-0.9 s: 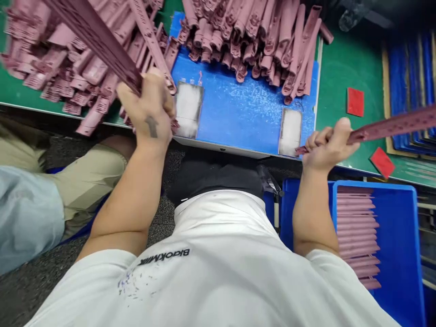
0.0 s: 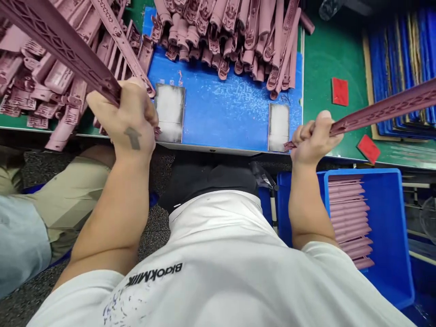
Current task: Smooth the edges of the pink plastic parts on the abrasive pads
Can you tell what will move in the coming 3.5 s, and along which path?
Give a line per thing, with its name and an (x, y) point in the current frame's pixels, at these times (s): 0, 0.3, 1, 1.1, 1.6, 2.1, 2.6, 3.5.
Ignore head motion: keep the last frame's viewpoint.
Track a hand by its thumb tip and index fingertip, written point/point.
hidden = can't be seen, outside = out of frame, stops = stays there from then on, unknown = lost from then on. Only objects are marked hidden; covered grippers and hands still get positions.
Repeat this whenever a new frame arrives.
long pink plastic part: (72, 50) (71, 41) (124, 130) (17, 103) (23, 49) (103, 17) (113, 24) (141, 28)
long pink plastic part: (378, 113) (365, 105) (347, 138) (365, 127) (376, 82) (355, 95) (355, 88) (345, 63)
left hand: (163, 17)/(177, 80) (155, 39)/(160, 93) (116, 108)/(129, 95) (120, 117)/(129, 91) (73, 52)/(89, 76) (116, 29)/(139, 89) (123, 52)/(139, 93) (161, 33)/(152, 42)
right hand: (343, 96)/(317, 123) (343, 96)/(324, 127) (335, 143)/(323, 119) (335, 132)/(336, 117) (367, 75)/(321, 112) (344, 91)/(323, 119) (344, 93)/(322, 123) (327, 62)/(307, 100)

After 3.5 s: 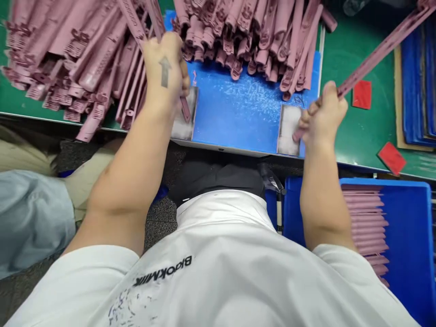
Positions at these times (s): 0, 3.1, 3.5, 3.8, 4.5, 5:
long pink plastic part: (162, 36) (155, 167) (154, 68) (205, 10) hidden hidden
long pink plastic part: (364, 68) (321, 166) (354, 96) outside hidden hidden
long pink plastic part: (133, 20) (133, 20) (133, 20) (133, 20) (136, 26) (227, 6)
left hand: (180, 40)/(170, 49) (187, 107)/(185, 122) outside outside (75, 106)/(83, 99) (131, 100)/(131, 107)
right hand: (345, 67)/(321, 105) (301, 118)/(288, 122) (313, 31)/(308, 35) outside (147, 51)/(153, 51) (218, 74)/(234, 85)

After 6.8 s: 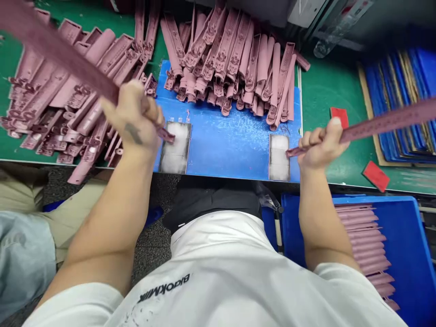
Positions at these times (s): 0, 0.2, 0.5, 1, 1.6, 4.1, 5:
long pink plastic part: (371, 127) (357, 137) (359, 121) (337, 71) (361, 95) (304, 177) (372, 98)
long pink plastic part: (78, 65) (73, 61) (106, 61) (149, 38) (96, 35) hidden (99, 28)
left hand: (128, 66)/(128, 85) (129, 69)/(130, 93) (142, 64)/(136, 88) (161, 61)/(153, 57) (120, 48)/(133, 86) unknown
right hand: (356, 96)/(333, 127) (344, 100)/(329, 131) (340, 99)/(329, 125) (318, 84)/(314, 93) (352, 92)/(323, 122) (306, 170)/(299, 153) (346, 92)/(326, 123)

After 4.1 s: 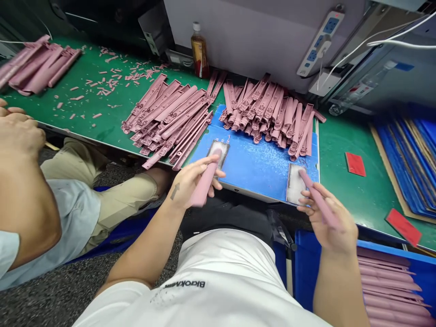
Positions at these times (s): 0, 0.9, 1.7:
long pink plastic part: (319, 200) (371, 150) (359, 141)
right hand: (321, 196)/(314, 184) (350, 144)/(337, 164) (343, 140)/(330, 161)

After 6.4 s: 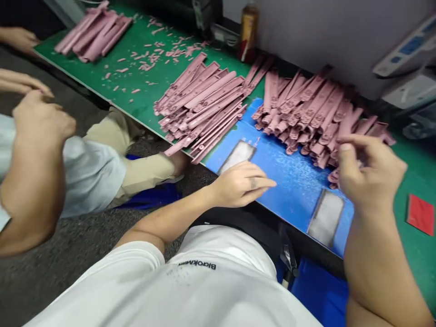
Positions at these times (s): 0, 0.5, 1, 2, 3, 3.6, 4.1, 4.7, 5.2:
long pink plastic part: (220, 134) (213, 146) (232, 153) (362, 202) (390, 196) (435, 224) outside (417, 270) outside
long pink plastic part: hidden hidden (215, 133) (181, 102) (297, 146) (268, 130) (258, 130) (208, 124) (217, 128)
left hand: (269, 187)/(280, 191) (197, 166)/(197, 164) (193, 156)/(194, 153) (231, 149)/(228, 146) (269, 157)/(244, 172) (264, 153)/(240, 168) (259, 153)/(240, 168) (230, 130)/(217, 148) (235, 131)/(218, 149)
right hand: (340, 147)/(328, 140) (220, 144)/(217, 140) unknown

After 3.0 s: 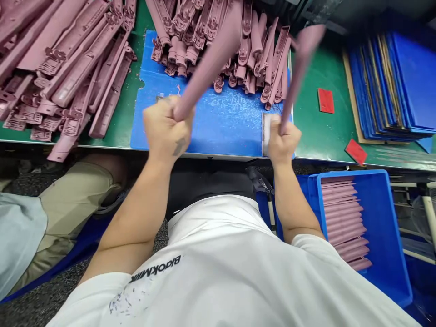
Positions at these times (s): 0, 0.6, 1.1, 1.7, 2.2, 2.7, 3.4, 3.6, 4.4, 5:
long pink plastic part: (296, 77) (326, 81) (356, 85) (327, 129) (354, 122) (333, 126) (341, 134) (340, 118) (332, 118) (337, 106)
long pink plastic part: (208, 64) (161, 52) (151, 59) (59, 72) (81, 74) (92, 68) (137, 125) (12, 147) (31, 47) (99, 56)
left hand: (188, 94)/(173, 126) (181, 92)/(167, 125) (180, 97)/(166, 125) (114, 75)/(115, 110) (120, 72)/(118, 111) (139, 77)/(130, 114) (126, 126)/(111, 97) (107, 114)/(121, 105) (61, 41)/(132, 96) (112, 77)/(137, 106)

